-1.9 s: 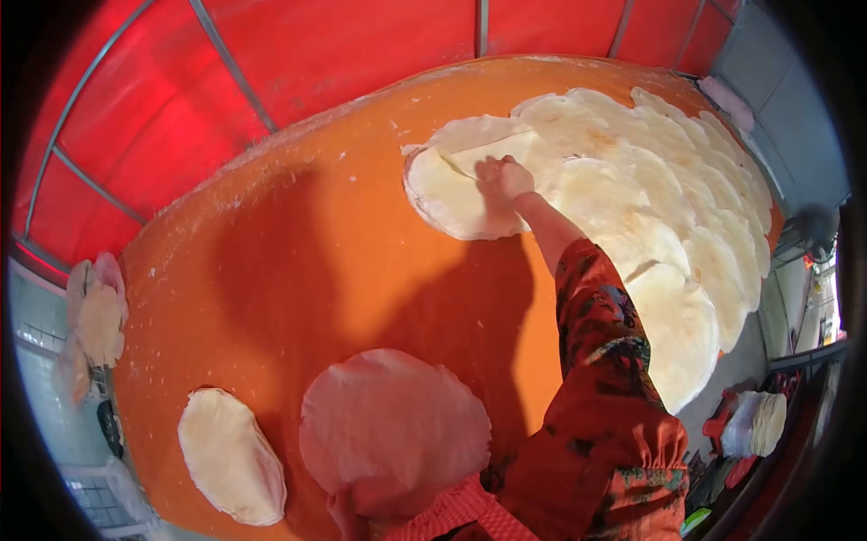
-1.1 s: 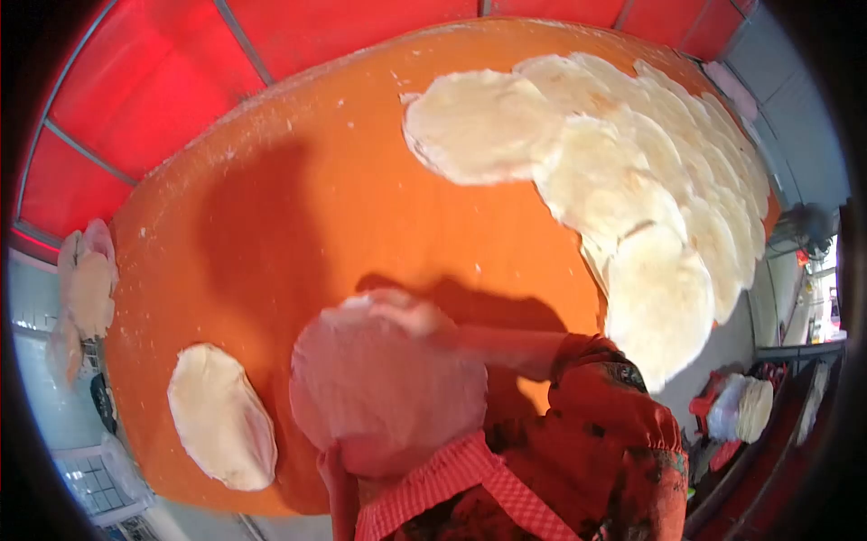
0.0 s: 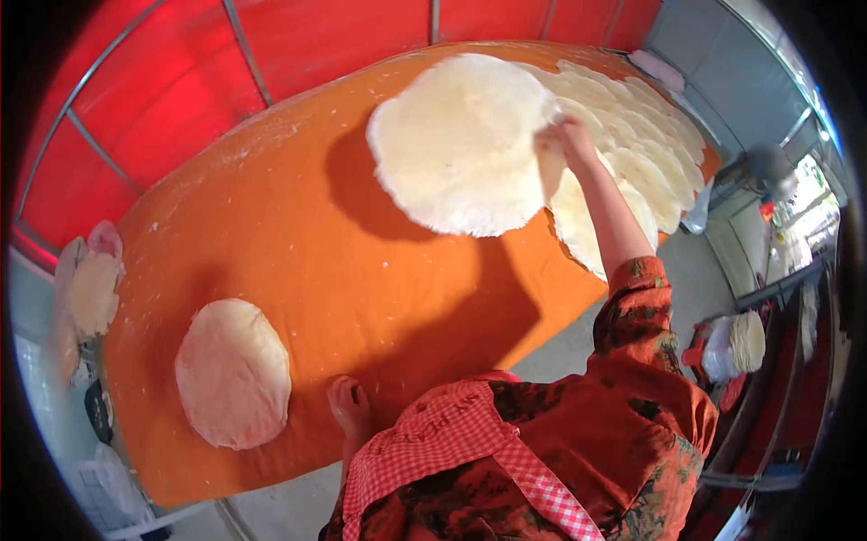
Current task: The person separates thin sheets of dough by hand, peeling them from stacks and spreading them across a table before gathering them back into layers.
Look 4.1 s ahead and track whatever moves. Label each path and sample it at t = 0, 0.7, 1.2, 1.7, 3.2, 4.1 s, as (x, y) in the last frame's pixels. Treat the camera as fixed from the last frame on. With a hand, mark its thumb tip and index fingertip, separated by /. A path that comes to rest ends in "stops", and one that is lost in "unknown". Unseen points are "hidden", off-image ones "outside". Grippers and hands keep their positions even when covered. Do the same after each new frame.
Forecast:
stack of round dough sheets: (463, 143) (428, 114) stops
stack of round dough sheets: (233, 373) (233, 373) (225, 380) (207, 327) (269, 349) (271, 352)
left hand: (356, 386)/(354, 382) (356, 386)/(351, 382) (278, 432)/(274, 428) (212, 404)/(221, 375) (273, 407)/(267, 390) (272, 425)/(269, 399)
right hand: (548, 127)/(546, 124) (304, 321)/(305, 318) (224, 334)/(223, 326) (224, 403)/(198, 393) (285, 408)/(268, 391) (305, 416)/(275, 390)

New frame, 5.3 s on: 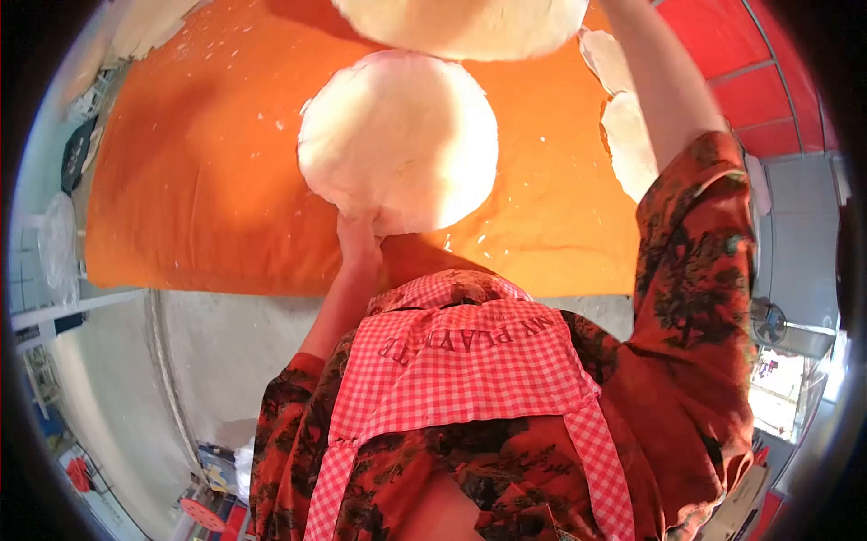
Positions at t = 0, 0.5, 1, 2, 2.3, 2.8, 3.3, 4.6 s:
stack of round dough sheets: hidden (430, 159) (414, 142) (402, 139) (400, 138) (403, 137) (400, 135) (407, 143)
thin round dough sheet: hidden (469, 172) (650, 161) (635, 219) stops

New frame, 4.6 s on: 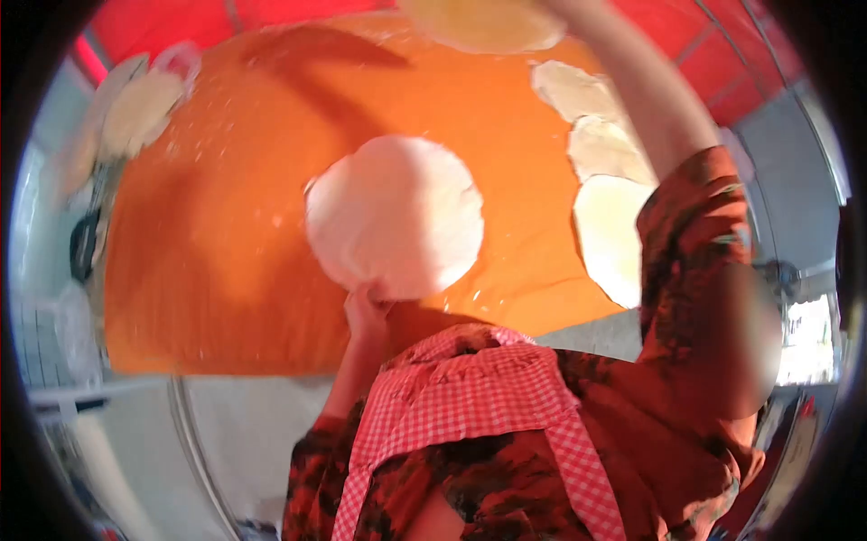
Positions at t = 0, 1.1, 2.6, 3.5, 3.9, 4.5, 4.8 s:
stack of round dough sheets: (394, 218) (391, 222) (619, 241) stops
left hand: (369, 282)/(371, 278) (381, 282)/(376, 272) (404, 296)/(407, 298) (504, 312)/(505, 306) (493, 302)/(496, 294) (509, 307)/(510, 302) (509, 306)/(509, 303)
right hand: outside (495, 195)/(492, 194) (546, 261)/(540, 259) (581, 401)/(580, 406) (567, 429)/(565, 430) (603, 293)/(602, 278) (567, 263)/(561, 251)

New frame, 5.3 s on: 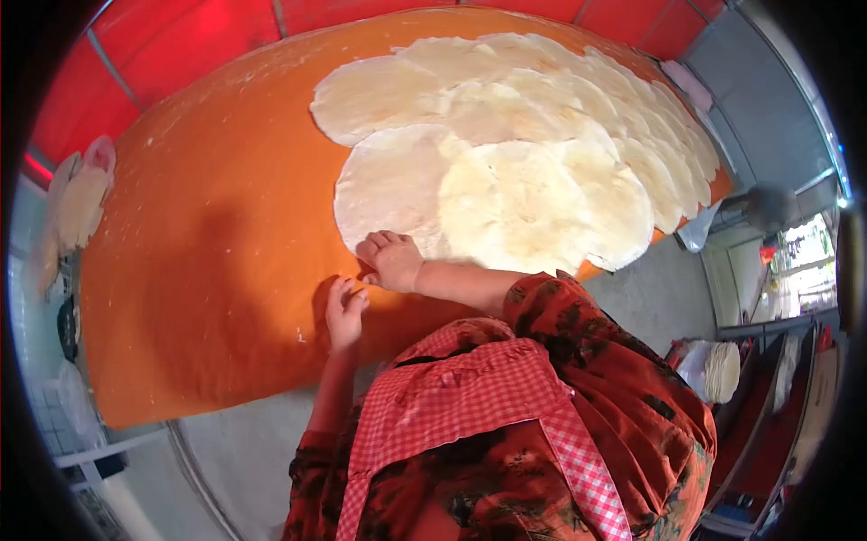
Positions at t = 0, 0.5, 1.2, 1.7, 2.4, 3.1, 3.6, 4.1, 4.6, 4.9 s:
stack of round dough sheets: (515, 207) (515, 207) (522, 211) (522, 210) (511, 213) (515, 208) (478, 205) (314, 238) (329, 234) (332, 238)
thin translucent dough sheet: (410, 196) (424, 158) (493, 123) stops
left hand: (354, 291)/(348, 281) (385, 262)/(389, 257) (463, 249)/(456, 241) (464, 237)/(472, 233) (458, 245)/(442, 228) (467, 241)/(470, 241) (408, 251)/(423, 251) (278, 303)/(274, 293) (297, 302)/(290, 294) (298, 307)/(291, 301)
right hand: (371, 277)/(372, 249) (427, 141)/(425, 136) (532, 264)/(529, 255) (488, 265)/(499, 232) (585, 144)/(577, 141) (492, 263)/(496, 244) (427, 147)/(403, 126) (377, 195)/(376, 197) (389, 189)/(390, 195) (390, 204)/(402, 208)

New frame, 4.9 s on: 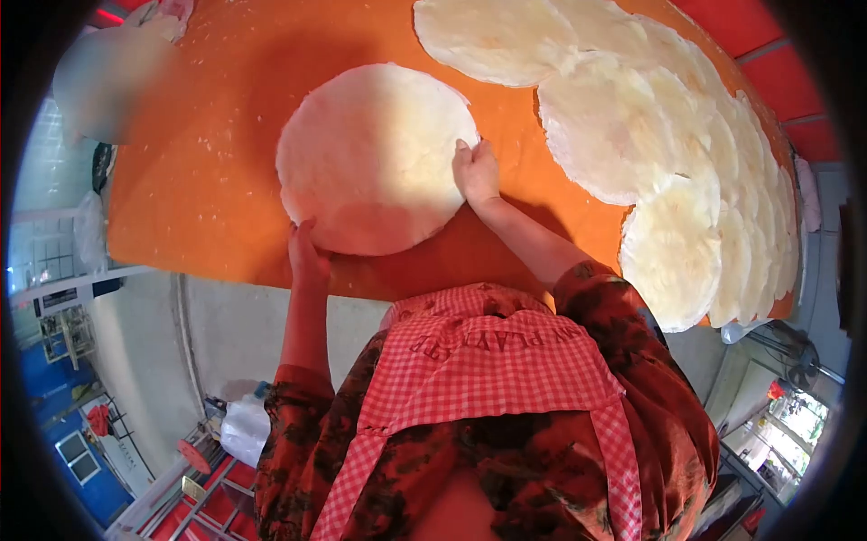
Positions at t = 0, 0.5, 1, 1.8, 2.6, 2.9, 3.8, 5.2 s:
stack of round dough sheets: (493, 32) (497, 28) outside (555, 166) (538, 175) (546, 173) (555, 161) (392, 154)
left hand: (312, 220)/(310, 207) (336, 244)/(308, 237) (419, 258)/(403, 241) (473, 170)/(512, 168) (485, 198)/(486, 193) (493, 202)/(494, 197) (506, 206)/(519, 202) (324, 215)/(326, 204)
right hand: (458, 146)/(470, 155) (495, 95)/(505, 68) outside (499, 227)/(520, 184) (661, 94)/(661, 93) (669, 112)/(660, 101) (538, 242)/(541, 210) (452, 119)/(448, 118)

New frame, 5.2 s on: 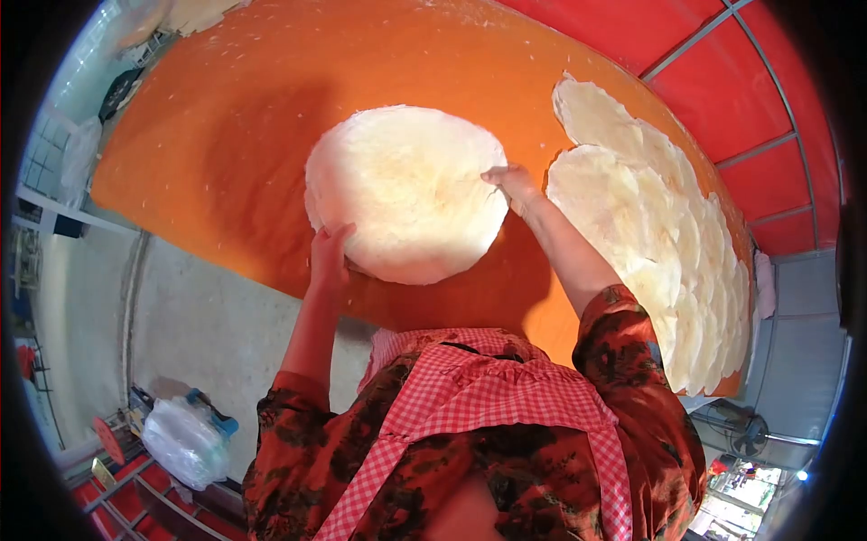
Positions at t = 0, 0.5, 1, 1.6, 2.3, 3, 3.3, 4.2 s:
stack of round dough sheets: (410, 193) (567, 185) (574, 241) (549, 263) (565, 275) (566, 277) (563, 276) (557, 268)
left hand: (350, 226)/(352, 217) (421, 113)/(475, 116) (528, 260)/(527, 256) (486, 274)/(490, 262) (509, 269)/(509, 259) (508, 252)/(509, 253) (511, 273)/(510, 263) (524, 302)/(523, 289)
right hand: (484, 175)/(480, 173) (635, 247)/(631, 235) (575, 305)/(567, 297) (608, 281)/(607, 277) (614, 305)/(624, 305) (618, 296)/(616, 302) (618, 295)/(620, 300) (610, 273)/(623, 270)

